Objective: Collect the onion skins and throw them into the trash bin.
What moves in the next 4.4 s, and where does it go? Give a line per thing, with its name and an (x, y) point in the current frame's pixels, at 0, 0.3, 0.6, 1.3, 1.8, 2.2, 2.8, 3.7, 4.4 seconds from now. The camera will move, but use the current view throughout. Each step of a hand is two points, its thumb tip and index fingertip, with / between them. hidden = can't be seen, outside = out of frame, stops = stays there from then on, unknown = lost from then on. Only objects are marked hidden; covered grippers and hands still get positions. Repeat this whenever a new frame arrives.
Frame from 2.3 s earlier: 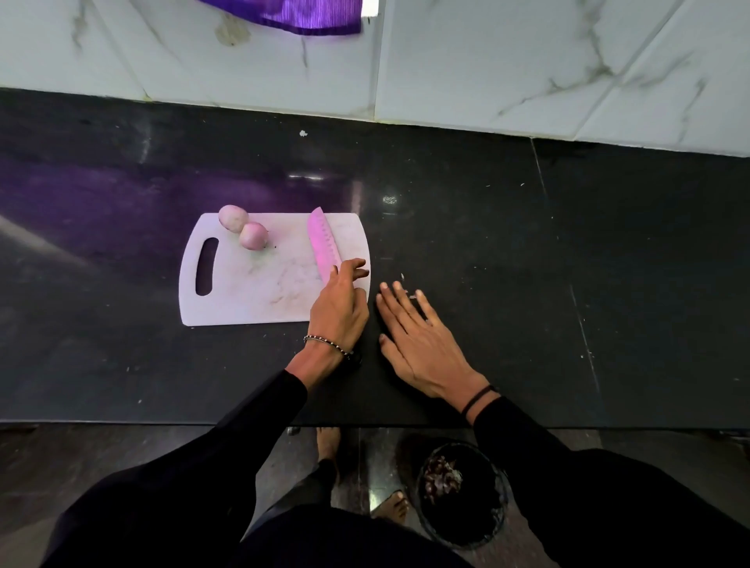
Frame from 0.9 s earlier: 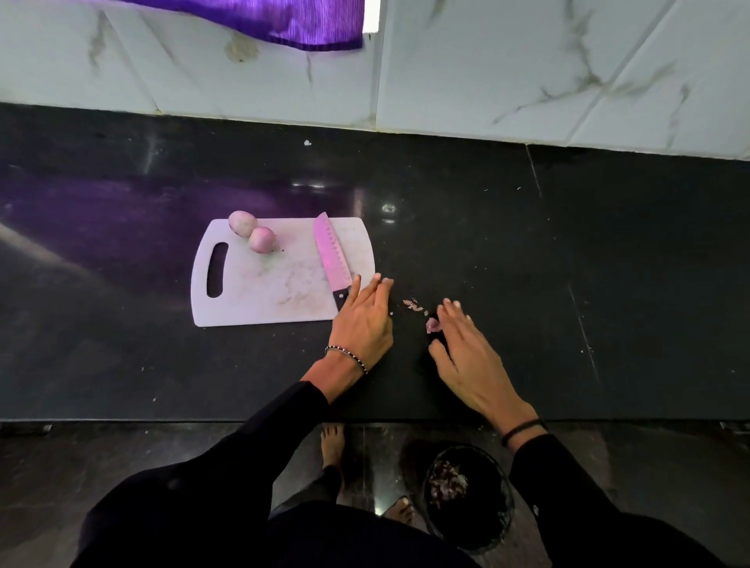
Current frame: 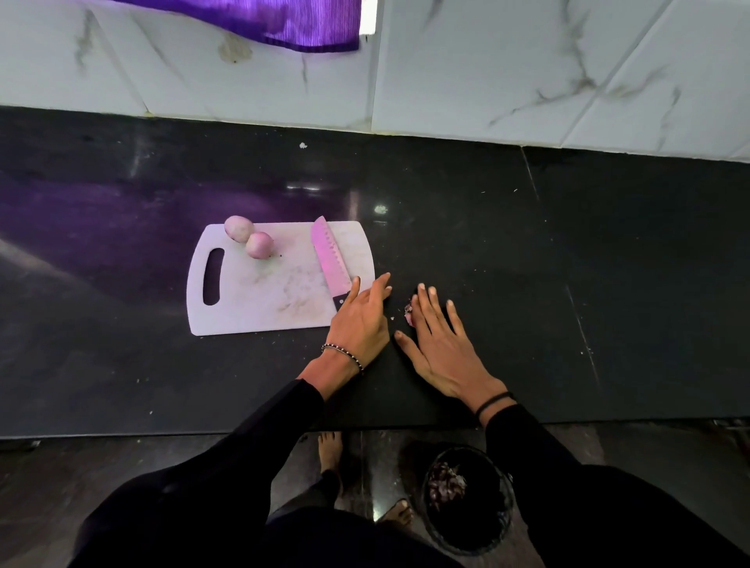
bunch of purple onion skins: (409, 314) (403, 315) (405, 317) (404, 308) hidden hidden hidden (472, 491) hidden
left hand: (374, 311)/(384, 265) (375, 306)/(384, 267) (374, 299)/(383, 262) (381, 296)/(391, 267) (389, 304)/(404, 281) (478, 410)/(491, 396) (491, 516)/(497, 505) (453, 502)/(455, 501) (464, 508)/(472, 506)
right hand: (400, 330)/(417, 293) (392, 333)/(410, 292) (399, 324)/(405, 286) (408, 335)/(401, 318) (406, 336)/(407, 327) (492, 424)/(495, 415) (509, 524)/(511, 521) (482, 503)/(479, 508) (482, 519)/(482, 516)

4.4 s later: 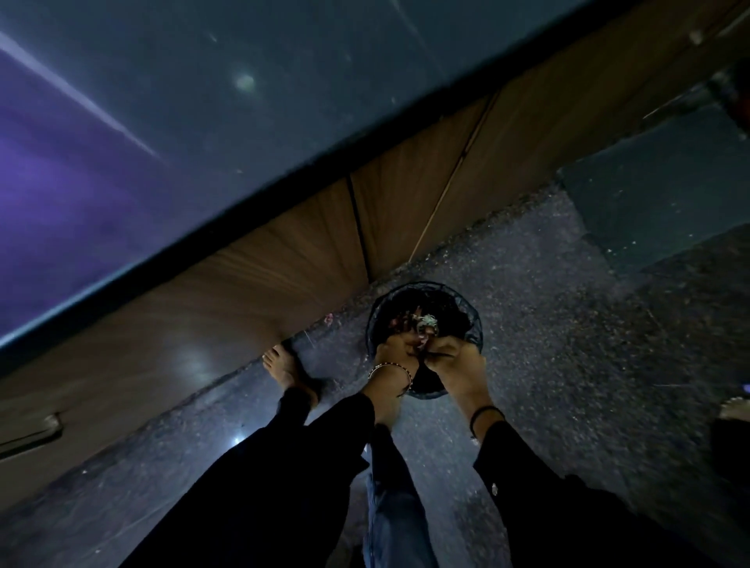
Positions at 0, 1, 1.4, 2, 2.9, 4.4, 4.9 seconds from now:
left hand: (407, 361)/(419, 351) outside outside outside outside outside outside
right hand: (428, 363)/(427, 359) outside outside outside outside outside outside

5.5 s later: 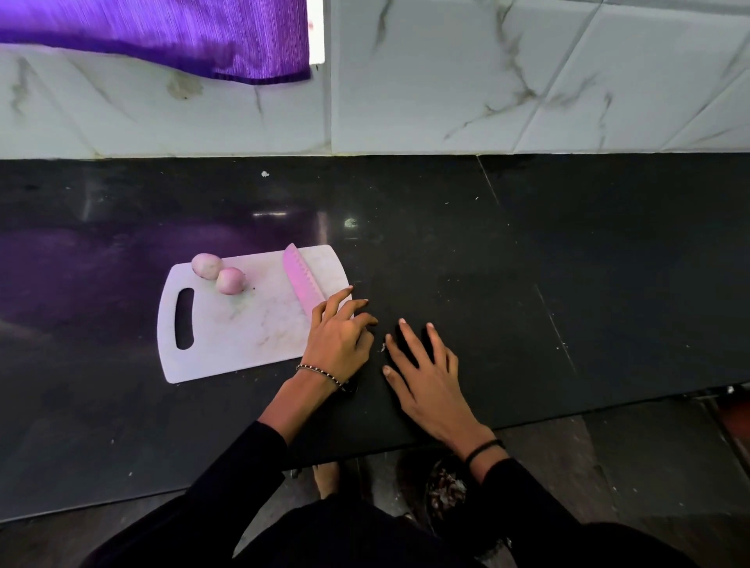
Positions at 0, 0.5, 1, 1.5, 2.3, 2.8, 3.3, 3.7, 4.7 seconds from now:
left hand: (363, 331)/(371, 325) (355, 332)/(361, 326) (359, 331)/(365, 325) (385, 340)/(389, 339) (545, 483)/(555, 482) (503, 510)/(505, 511) (471, 502)/(475, 492) (470, 507)/(475, 499) (537, 485)/(544, 475)
right hand: (388, 368)/(389, 339) (379, 349)/(388, 338) (383, 349)/(394, 347) (453, 358)/(456, 364) (559, 489)/(556, 495) (525, 528)/(522, 520) (519, 524)/(513, 525) (513, 523)/(506, 523) (549, 489)/(553, 492)

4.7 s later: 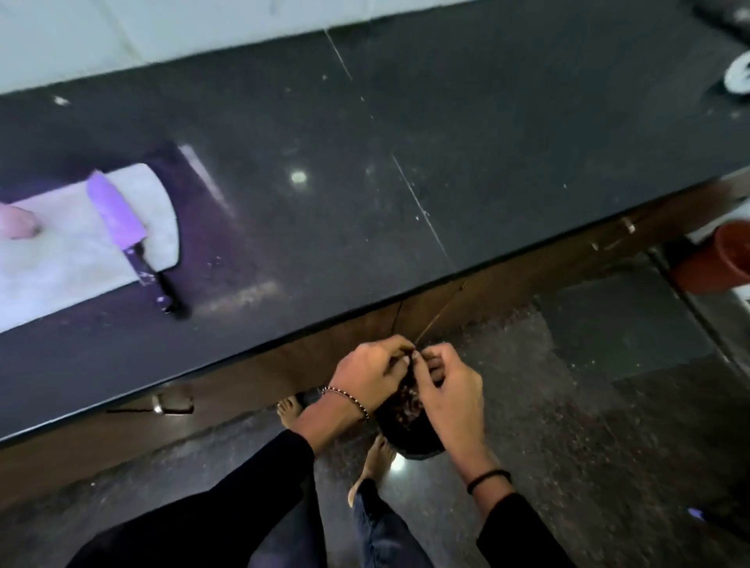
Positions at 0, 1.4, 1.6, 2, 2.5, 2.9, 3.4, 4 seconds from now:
peeled round pink onion: (19, 223) (19, 223) (19, 223) (19, 223) (19, 223) (19, 223) (17, 226) (51, 230)
left hand: (405, 358)/(414, 348) (132, 245)/(150, 240) (69, 233)/(95, 231) (10, 249)/(19, 240) outside outside outside outside
right hand: (416, 359)/(421, 361) (177, 239)/(184, 214) (145, 220)/(152, 206) (86, 229)/(96, 223) (24, 232)/(38, 221) outside outside (6, 239)/(30, 218)

